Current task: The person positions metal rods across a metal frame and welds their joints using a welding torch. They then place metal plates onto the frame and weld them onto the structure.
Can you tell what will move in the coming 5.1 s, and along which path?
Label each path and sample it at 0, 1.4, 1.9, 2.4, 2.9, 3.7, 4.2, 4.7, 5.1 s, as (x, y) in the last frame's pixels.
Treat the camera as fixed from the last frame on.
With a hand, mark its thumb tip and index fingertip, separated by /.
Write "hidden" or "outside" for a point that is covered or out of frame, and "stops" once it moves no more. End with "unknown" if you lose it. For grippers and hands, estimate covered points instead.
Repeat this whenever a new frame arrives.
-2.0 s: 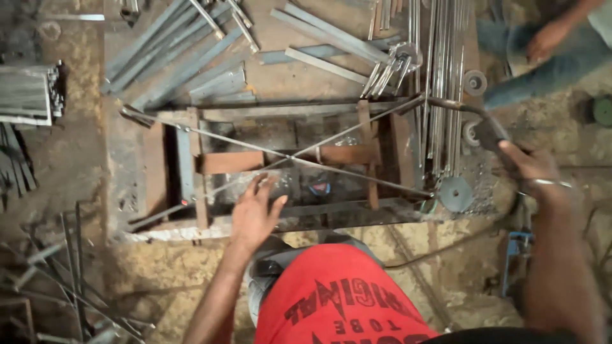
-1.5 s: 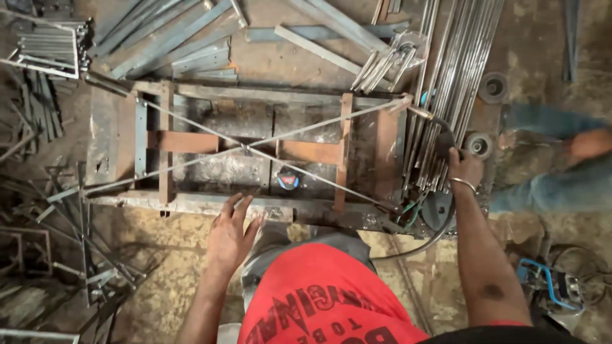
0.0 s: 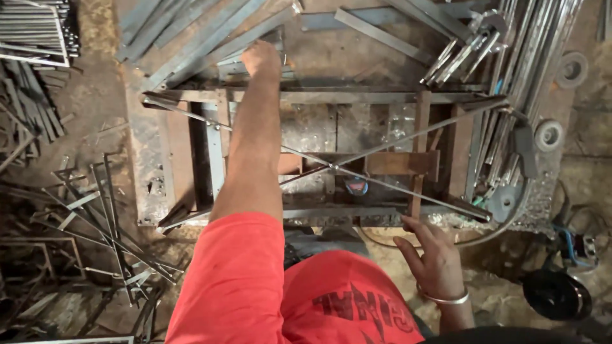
flat grey metal plate with holes: (272, 46) (413, 183) (400, 150) (399, 152) (406, 158) (413, 158) (431, 156) (408, 152) (404, 151)
left hand: (268, 51)/(264, 47) (407, 215)/(402, 212) (391, 176)/(386, 175) (398, 138)/(392, 132) (414, 147)/(405, 140) outside outside (419, 174)/(405, 165) (407, 134)/(399, 128)
right hand: (397, 240)/(406, 219) (421, 186)/(418, 178) (403, 155)/(403, 143) (403, 157)/(399, 146) (402, 163)/(400, 147) (409, 175)/(413, 149) (420, 173)/(421, 145) (404, 166)/(407, 141) (401, 163)/(404, 139)

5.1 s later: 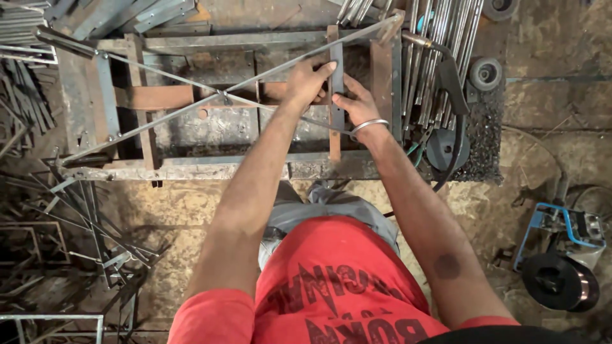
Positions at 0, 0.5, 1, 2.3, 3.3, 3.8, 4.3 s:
left hand: (333, 64)/(331, 63) (334, 66)/(332, 67) (334, 65)/(331, 64) (331, 65)/(331, 71) (343, 75)/(319, 72) (345, 87)/(321, 69) (346, 87)/(324, 83)
right hand: (333, 97)/(337, 74) (332, 100)/(335, 79) (335, 126)/(341, 128) (332, 124)/(335, 130) stops

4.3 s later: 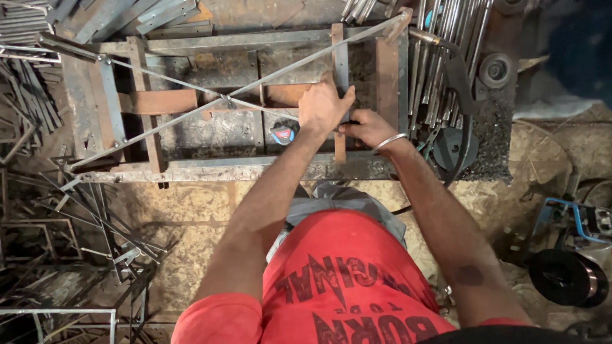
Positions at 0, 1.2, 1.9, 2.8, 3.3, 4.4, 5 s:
black welding torch: (458, 81) (458, 81) (458, 81) (458, 81) (458, 81) (465, 90) (417, 132)
left hand: (352, 89)/(329, 85) (355, 96)/(329, 82) (352, 98)/(329, 85) (355, 99)/(331, 88) (357, 97)/(331, 89) (355, 97)/(331, 91) (360, 99)/(336, 94)
right hand: (339, 129)/(341, 133) (344, 50)/(345, 51) (339, 50)/(343, 50) (340, 51)/(342, 52) (343, 48)/(344, 53) (462, 121)/(469, 112) (431, 144)/(423, 154)

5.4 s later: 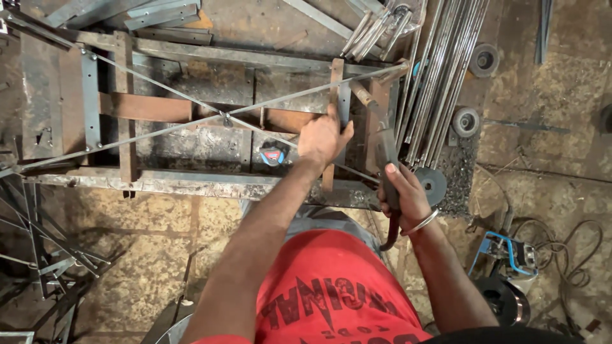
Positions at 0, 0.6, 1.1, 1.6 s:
left hand: (352, 123)/(330, 114) (353, 131)/(333, 129) (352, 123)/(330, 114) (349, 129)/(331, 118)

